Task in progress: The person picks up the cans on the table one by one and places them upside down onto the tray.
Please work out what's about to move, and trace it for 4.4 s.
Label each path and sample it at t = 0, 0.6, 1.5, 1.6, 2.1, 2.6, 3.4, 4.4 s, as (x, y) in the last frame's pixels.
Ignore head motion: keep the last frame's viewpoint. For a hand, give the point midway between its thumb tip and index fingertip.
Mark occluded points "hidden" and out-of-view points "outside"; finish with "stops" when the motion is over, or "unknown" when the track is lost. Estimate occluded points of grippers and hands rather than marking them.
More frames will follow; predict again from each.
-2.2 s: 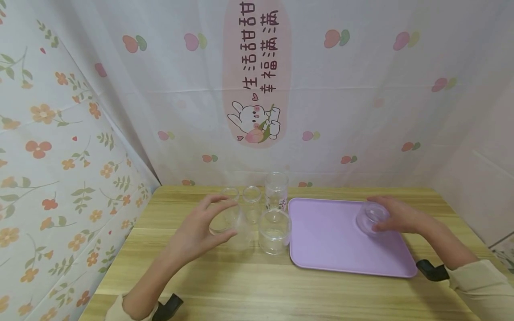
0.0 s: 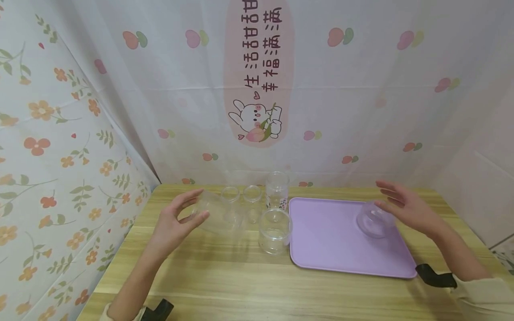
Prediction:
tall clear plastic jar: (220, 213) (226, 209) (235, 204) (236, 204) (240, 204) (243, 204) (249, 203) (254, 203)
left hand: (206, 202) (206, 198) (216, 195) (218, 195) (221, 194) (224, 193) (229, 192) (235, 190)
right hand: (380, 194) (378, 193) (354, 195) (352, 196) (344, 197) (339, 198) (332, 199) (320, 199)

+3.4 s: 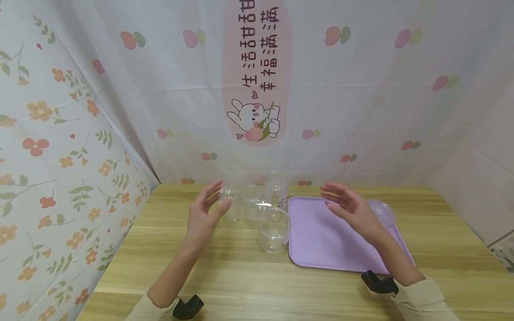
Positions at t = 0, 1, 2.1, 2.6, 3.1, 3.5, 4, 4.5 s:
tall clear plastic jar: (247, 202) (253, 202) (253, 200) (258, 199) (262, 198) (265, 197) (265, 198) (268, 201)
left hand: (228, 191) (234, 189) (234, 189) (239, 188) (243, 187) (245, 187) (245, 188) (249, 191)
right hand: (330, 198) (318, 198) (310, 198) (305, 197) (301, 198) (297, 199) (293, 200) (290, 201)

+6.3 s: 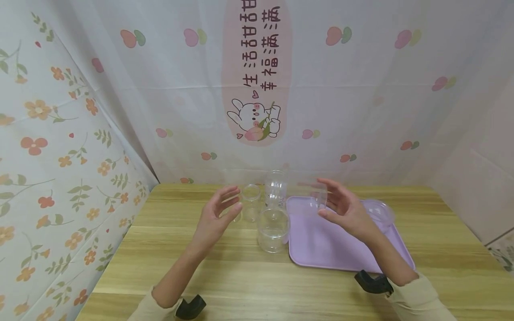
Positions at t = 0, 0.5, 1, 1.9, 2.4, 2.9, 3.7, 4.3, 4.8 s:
tall clear plastic jar: (298, 194) (309, 196) (317, 199) (328, 204) (334, 205) (338, 208) (344, 212) (348, 217) (352, 220)
left hand: (242, 197) (247, 203) (256, 207) (270, 216) (276, 220) (278, 222) (280, 221) stops
right hand: (322, 197) (332, 198) (340, 199) (352, 203) (359, 205) (364, 207) (369, 211) (374, 215) (377, 217)

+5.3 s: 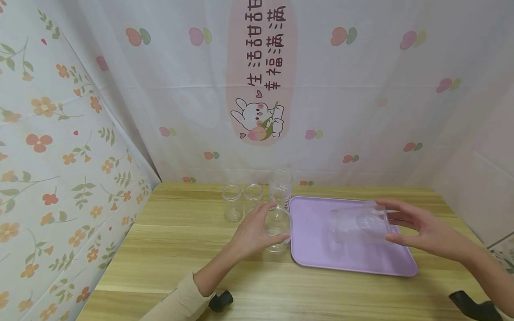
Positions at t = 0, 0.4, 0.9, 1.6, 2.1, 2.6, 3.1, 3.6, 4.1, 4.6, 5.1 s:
tall clear plastic jar: (360, 225) (366, 232) (374, 242) (384, 246) (397, 245) (402, 244) stops
right hand: (385, 222) (391, 226) (397, 231) (403, 232) (407, 234) (403, 234) (403, 233) (404, 230) (412, 225) (416, 219) (419, 214)

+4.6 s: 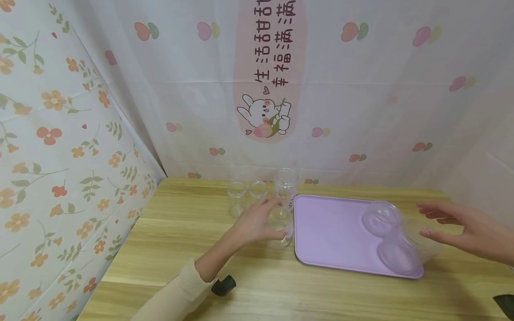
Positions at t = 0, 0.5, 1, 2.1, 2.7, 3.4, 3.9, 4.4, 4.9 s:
wide clear plastic jar: (279, 226) (277, 224) (273, 224) (267, 223) (264, 222) (264, 221) (266, 219) (267, 217) (269, 212)
left hand: (288, 218) (283, 219) (278, 219) (268, 220) (264, 218) (262, 216) (263, 214) (264, 211) (264, 209)
right hand: (425, 221) (428, 216) (423, 216) (415, 209) (408, 207) (402, 208) (395, 208) (386, 208) (381, 207)

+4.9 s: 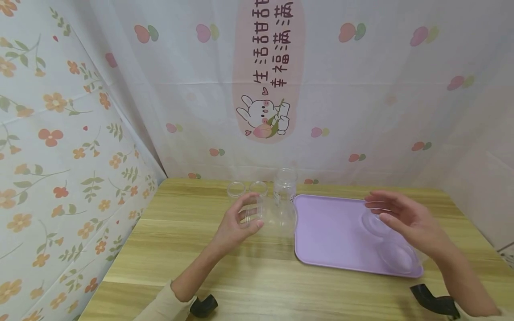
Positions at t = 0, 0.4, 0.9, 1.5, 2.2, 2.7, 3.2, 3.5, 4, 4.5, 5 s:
wide clear plastic jar: (268, 212) (268, 209) (270, 210) (277, 212) (281, 212) (286, 215) (290, 216) (291, 216) (293, 217) (298, 219) (297, 221)
left hand: (263, 208) (261, 206) (260, 205) (265, 205) (269, 205) (273, 206) (278, 208) (279, 208) (281, 209) (286, 210) (286, 214)
right hand: (379, 207) (373, 208) (361, 208) (352, 210) (344, 212) (338, 213) (332, 216) (326, 217) (320, 218) (313, 219) (312, 222)

